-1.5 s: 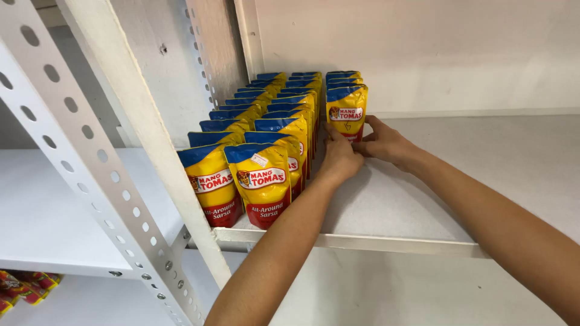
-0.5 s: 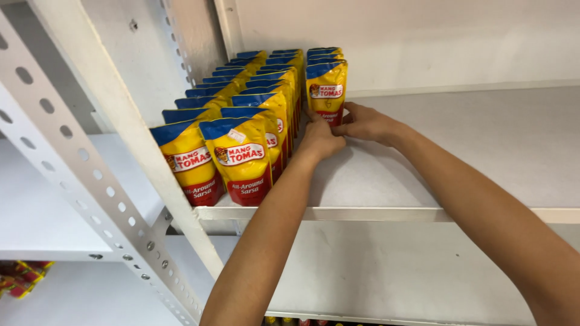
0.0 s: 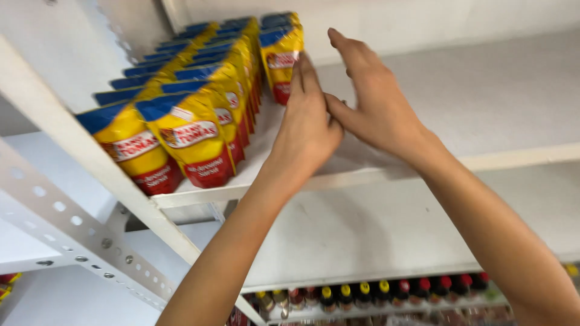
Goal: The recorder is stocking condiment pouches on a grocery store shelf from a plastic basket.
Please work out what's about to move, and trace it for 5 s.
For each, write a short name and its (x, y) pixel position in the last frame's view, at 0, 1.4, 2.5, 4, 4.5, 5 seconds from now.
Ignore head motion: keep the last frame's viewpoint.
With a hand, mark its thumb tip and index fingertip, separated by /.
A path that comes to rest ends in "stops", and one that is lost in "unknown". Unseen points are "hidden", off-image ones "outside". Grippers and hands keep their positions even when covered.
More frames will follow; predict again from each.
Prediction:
left hand: (331, 111)/(298, 55) outside outside outside outside outside
right hand: (328, 98)/(336, 31) outside outside outside outside outside

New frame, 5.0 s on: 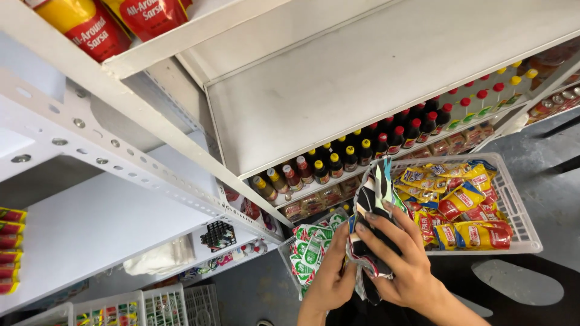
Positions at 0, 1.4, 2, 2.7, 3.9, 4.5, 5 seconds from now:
yellow Mang Tomas sauce pouch: hidden (374, 232) (372, 208) (370, 184) outside outside outside
black and teal patterned cloth: (374, 222) (390, 243) (402, 207) (426, 217) hidden hidden hidden
left hand: (350, 264)/(346, 225) (370, 223)/(367, 186) (361, 228)/(384, 210) (355, 179)/(379, 145) outside outside outside
right hand: (366, 263)/(361, 232) (389, 263)/(387, 233) (382, 239)/(377, 195) (445, 244)/(431, 217) outside outside outside

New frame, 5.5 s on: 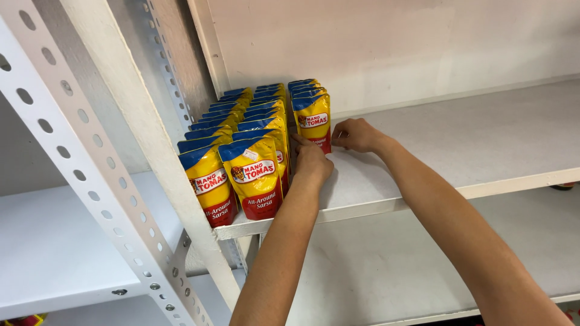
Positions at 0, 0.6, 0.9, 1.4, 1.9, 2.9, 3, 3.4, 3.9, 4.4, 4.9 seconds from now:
left hand: (325, 162)/(290, 133) (324, 164)/(290, 136) (324, 155)/(294, 129) (467, 298)/(483, 267) outside outside outside outside outside outside outside
right hand: (334, 143)/(337, 140) (333, 144)/(334, 140) (333, 122)/(342, 117) (484, 267)/(494, 272) outside outside outside outside outside outside outside

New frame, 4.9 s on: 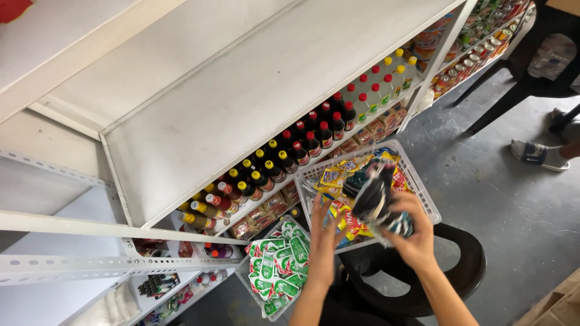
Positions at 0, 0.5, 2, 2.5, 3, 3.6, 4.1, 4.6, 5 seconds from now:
yellow Mang Tomas sauce pouch: (335, 224) (339, 216) (342, 193) (347, 180) (317, 200) (292, 185) (40, 110) outside outside
black and teal patterned cloth: (379, 199) (409, 242) (350, 240) (358, 217) (366, 198) (364, 212) stops
left hand: (328, 215)/(316, 196) (327, 210)/(321, 185) (317, 191)/(319, 159) (338, 184)/(351, 179) (306, 195)/(306, 180) (287, 201)/(259, 176) (36, 155)/outside outside (32, 36)/outside
right hand: (380, 229)/(391, 207) (416, 271)/(425, 257) (364, 260)/(353, 247) (365, 240)/(362, 231) (366, 213)/(375, 191) (311, 207)/(308, 188) (71, 111)/(92, 112) outside outside

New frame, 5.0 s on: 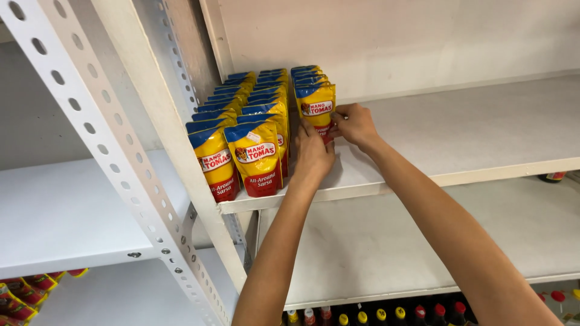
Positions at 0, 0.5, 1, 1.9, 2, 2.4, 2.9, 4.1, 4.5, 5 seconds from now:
left hand: (331, 143)/(301, 117) (332, 145)/(302, 121) (337, 153)/(304, 129) (325, 135)/(316, 127) (328, 129)/(325, 110) (429, 252)/(438, 239) outside outside outside outside
right hand: (333, 112)/(328, 117) (336, 117)/(331, 120) (337, 116)/(332, 117) (344, 114)/(342, 104) (356, 130)/(353, 121) (445, 256)/(439, 247) outside outside outside outside

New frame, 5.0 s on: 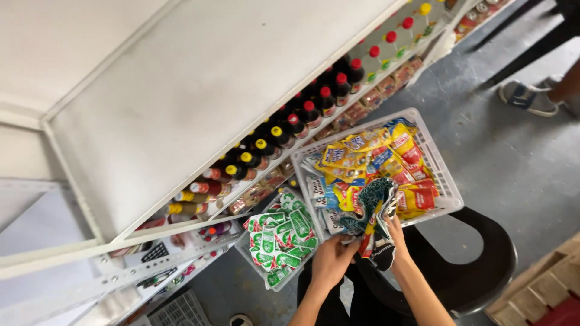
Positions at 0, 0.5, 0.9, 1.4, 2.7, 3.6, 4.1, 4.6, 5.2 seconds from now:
yellow Mang Tomas sauce pouch: (371, 231) (323, 223) (314, 230) (297, 244) hidden (306, 205) (310, 227) (304, 219) (281, 221)
black and teal patterned cloth: (376, 213) (350, 207) (315, 230) (325, 245) (339, 248) (330, 266) (332, 253) (350, 241) hidden
left hand: (358, 238)/(359, 242) (330, 235)/(325, 202) (291, 243)/(326, 217) (291, 288)/(283, 199) (303, 258)/(320, 204) (293, 240)/(311, 217) (313, 257)/(314, 219) (278, 222)/(302, 201) (256, 245)/(260, 208)
right hand: (386, 213)/(379, 207) (343, 225)/(357, 197) (316, 270)/(309, 235) (322, 283)/(316, 248) (343, 293)/(330, 243) (337, 308)/(327, 259) (333, 289)/(328, 251) (353, 263)/(346, 234) (311, 225)/(307, 219)

